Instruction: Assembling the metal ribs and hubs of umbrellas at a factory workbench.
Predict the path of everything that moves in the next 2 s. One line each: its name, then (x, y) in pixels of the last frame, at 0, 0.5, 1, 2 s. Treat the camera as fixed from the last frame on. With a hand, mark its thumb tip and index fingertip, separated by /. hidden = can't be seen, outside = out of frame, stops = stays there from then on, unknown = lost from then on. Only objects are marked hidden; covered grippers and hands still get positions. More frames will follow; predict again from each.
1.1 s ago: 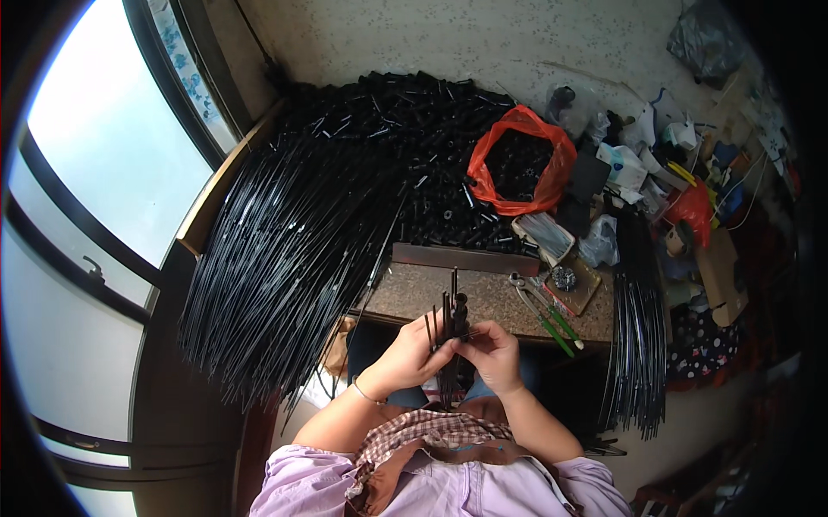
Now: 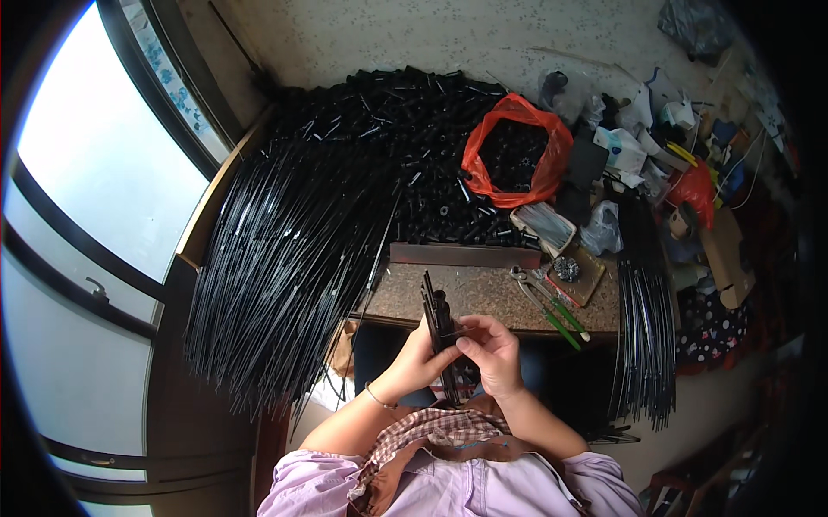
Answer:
bundle of black umbrella ribs with hub: (442, 330) (439, 328) (432, 334) (395, 282)
green-handled pliers: (550, 305) (550, 305) (550, 305) (512, 329)
left hand: (461, 349)/(458, 327) (455, 346)/(454, 332) (456, 349)/(454, 338) (458, 349)/(404, 232)
right hand: (460, 341)/(464, 331) (451, 348)/(460, 341) (445, 348)/(462, 316) (523, 387)/(532, 375)

